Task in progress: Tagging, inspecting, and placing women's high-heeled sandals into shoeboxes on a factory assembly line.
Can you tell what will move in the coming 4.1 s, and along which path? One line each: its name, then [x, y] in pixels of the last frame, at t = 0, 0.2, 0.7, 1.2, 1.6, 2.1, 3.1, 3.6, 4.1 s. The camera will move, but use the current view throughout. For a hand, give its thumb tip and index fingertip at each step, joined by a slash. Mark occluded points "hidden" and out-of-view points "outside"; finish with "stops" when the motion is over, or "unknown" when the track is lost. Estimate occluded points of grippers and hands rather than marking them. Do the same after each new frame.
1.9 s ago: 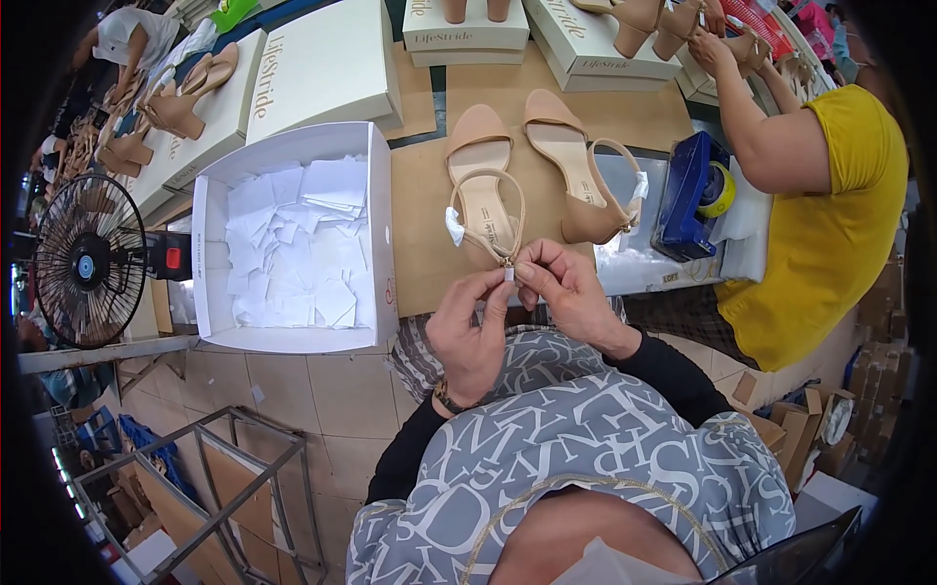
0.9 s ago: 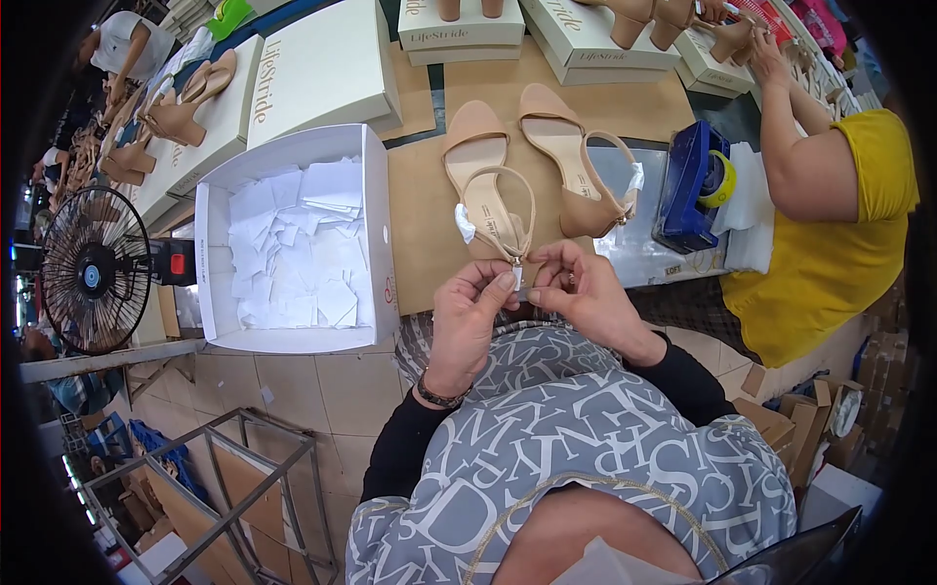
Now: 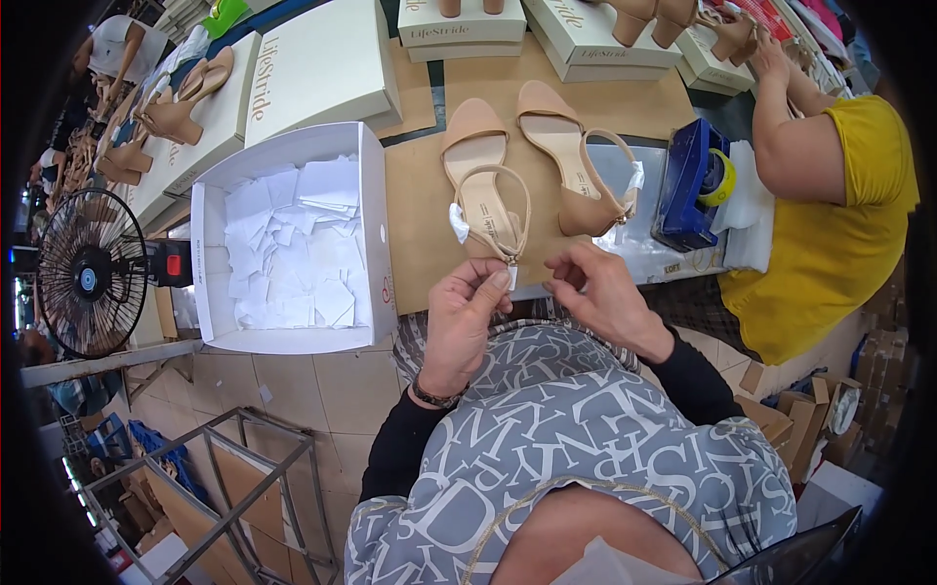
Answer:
beige high-heeled sandal: [480, 178] [480, 184] [462, 184] [426, 218] [428, 216] [451, 201] [456, 196] [476, 171] [591, 136]
small white paper tag: [511, 276] [517, 278] [510, 279] [484, 295] [486, 296] [496, 284] [491, 286] [505, 289] [607, 283]
left hand: [508, 277]/[511, 271] [509, 274]/[514, 268] [512, 272]/[514, 266] [511, 263]/[502, 261] [514, 264]/[504, 263] [512, 279]/[509, 272] [501, 292]/[492, 273] [499, 283]/[498, 283] [488, 293]/[481, 290]
right hand: [550, 295]/[550, 279] [561, 350]/[549, 273] [570, 338]/[529, 272] [562, 308]/[522, 261] [542, 309]/[518, 265] [522, 309]/[512, 305] [521, 304]/[513, 283] [517, 295]/[510, 287] [505, 301]/[502, 289]

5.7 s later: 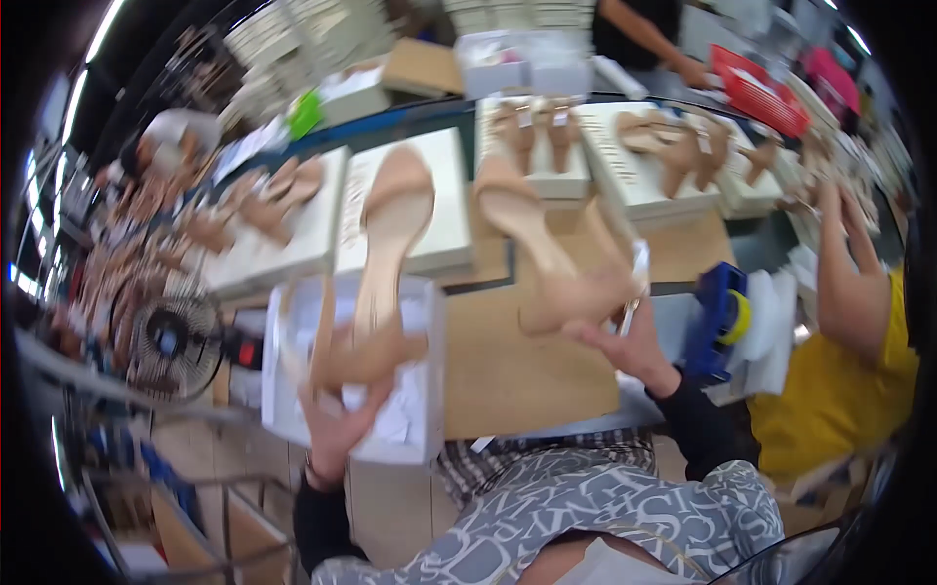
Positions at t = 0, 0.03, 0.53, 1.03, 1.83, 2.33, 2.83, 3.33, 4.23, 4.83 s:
beige high-heeled sandal: [378, 285] [362, 264] [346, 209] [372, 155] stops
beige high-heeled sandal: [553, 256] [537, 240] [408, 194] [420, 149] stops
small white paper tag: hidden hidden [278, 240] [283, 188] [283, 188] [283, 188] [283, 188] hidden hidden hidden
cream LifeStride shoebox: [427, 205] [427, 205] [427, 205] [387, 215] [407, 180] stops
beige high-heeled sandal: [245, 213] [245, 213] [245, 213] [245, 213] [245, 213] [245, 213] [249, 208] [229, 172] [527, 333] [517, 327]
beige high-heeled sandal: [281, 202] [281, 202] [281, 202] [281, 202] [281, 202] [281, 202] [275, 211] [259, 192] [557, 353] [592, 336]
left hand: [394, 380]/[350, 328] [375, 358]/[335, 312] [357, 253]/[331, 222] [364, 268]/[343, 249] [365, 220]/[345, 211] [269, 240]/[237, 225] [278, 219]/[255, 219] [232, 241]/[204, 222] [543, 434]/[525, 392] [515, 399]/[479, 359]
right hand: [569, 338]/[582, 282] [547, 321]/[562, 266] [400, 237]/[423, 188] [505, 332]/[513, 316] [536, 354]/[541, 333] [535, 355]/[540, 334] [533, 358]/[540, 336] [526, 355]/[536, 331] [558, 374]/[549, 374] [604, 356]/[594, 355]

